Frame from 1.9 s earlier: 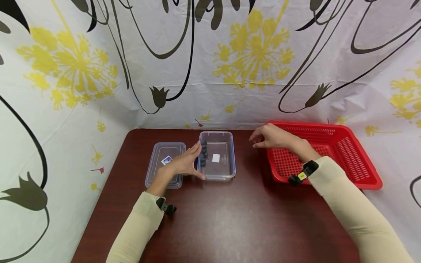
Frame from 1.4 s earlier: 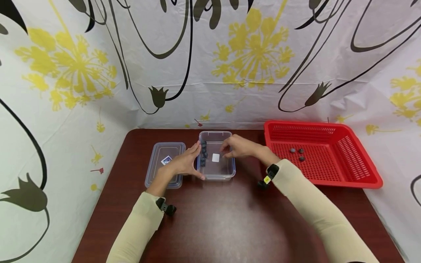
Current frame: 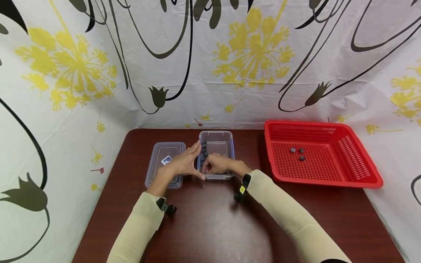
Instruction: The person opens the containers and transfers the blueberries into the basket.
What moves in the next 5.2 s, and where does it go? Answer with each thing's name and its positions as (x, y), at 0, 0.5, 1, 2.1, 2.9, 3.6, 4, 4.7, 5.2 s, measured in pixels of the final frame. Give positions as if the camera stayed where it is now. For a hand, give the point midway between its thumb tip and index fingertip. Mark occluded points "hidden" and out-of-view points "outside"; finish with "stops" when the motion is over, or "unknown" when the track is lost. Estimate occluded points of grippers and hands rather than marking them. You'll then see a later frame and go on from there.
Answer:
blueberry: (204, 171) (215, 162) (237, 146) (304, 147) (306, 155) stops
right hand: (210, 173) (216, 163) (243, 148) (311, 147) (313, 154) (272, 135) (243, 144) (214, 161) (209, 165)

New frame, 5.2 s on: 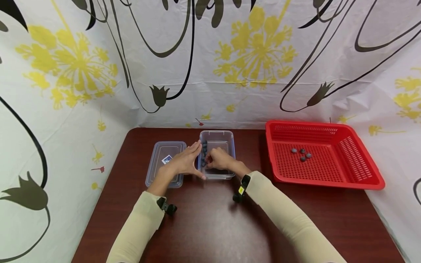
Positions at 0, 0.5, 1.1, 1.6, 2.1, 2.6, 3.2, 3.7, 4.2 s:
blueberry: (204, 164) (206, 163) (222, 154) (255, 143) (286, 143) (297, 151) (300, 154) stops
right hand: (210, 165) (210, 163) (227, 155) (260, 145) (291, 145) (303, 152) (302, 147) (269, 141) (235, 146)

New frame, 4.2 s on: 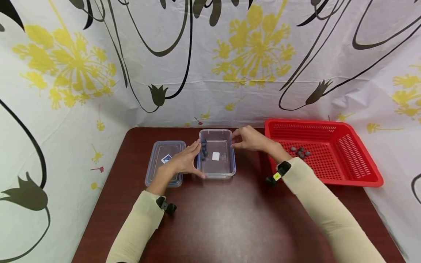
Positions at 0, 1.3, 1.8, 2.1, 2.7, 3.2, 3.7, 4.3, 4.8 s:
blueberry: (203, 159) (203, 159) (205, 158) (211, 155) (231, 146) (262, 136) (290, 140) (305, 149) (310, 155)
right hand: (235, 145) (208, 160) (209, 158) (213, 154) (235, 147) (267, 138) (295, 141) (311, 150) (306, 143)

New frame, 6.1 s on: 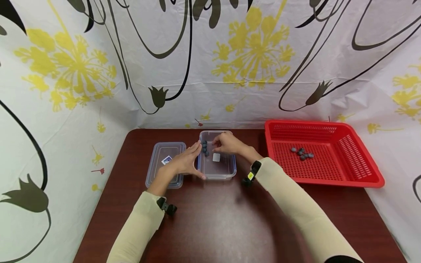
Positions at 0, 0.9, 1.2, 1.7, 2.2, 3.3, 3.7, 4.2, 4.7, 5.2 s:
blueberry: (207, 154) (207, 154) (208, 154) (216, 149) (235, 143) (297, 145) (304, 149) stops
right hand: (216, 148) (212, 155) (213, 153) (219, 149) (241, 145) (301, 146) (310, 150) (308, 146) (267, 136) (228, 143)

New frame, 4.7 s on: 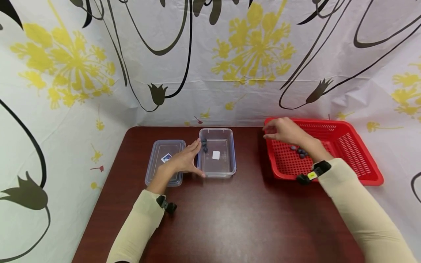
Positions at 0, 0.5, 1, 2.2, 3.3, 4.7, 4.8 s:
blueberry: (205, 149) (205, 149) (205, 149) (209, 148) (273, 133) (316, 147) (316, 147)
right hand: (267, 134) (228, 142) (214, 149) (215, 150) (277, 135) (304, 134) (297, 131)

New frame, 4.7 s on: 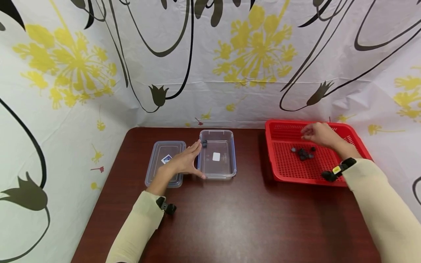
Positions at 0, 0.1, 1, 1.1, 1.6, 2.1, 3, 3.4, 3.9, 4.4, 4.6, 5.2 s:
blueberry: (205, 145) (205, 145) (205, 145) (205, 145) (205, 145) (205, 145) (208, 144) (213, 142) (235, 139) (268, 136) (282, 135) (306, 145)
right hand: (305, 136) (298, 133) (225, 141) (221, 142) (213, 146) (210, 146) (211, 145) (217, 143) (240, 140) (273, 138) (286, 138) (311, 145)

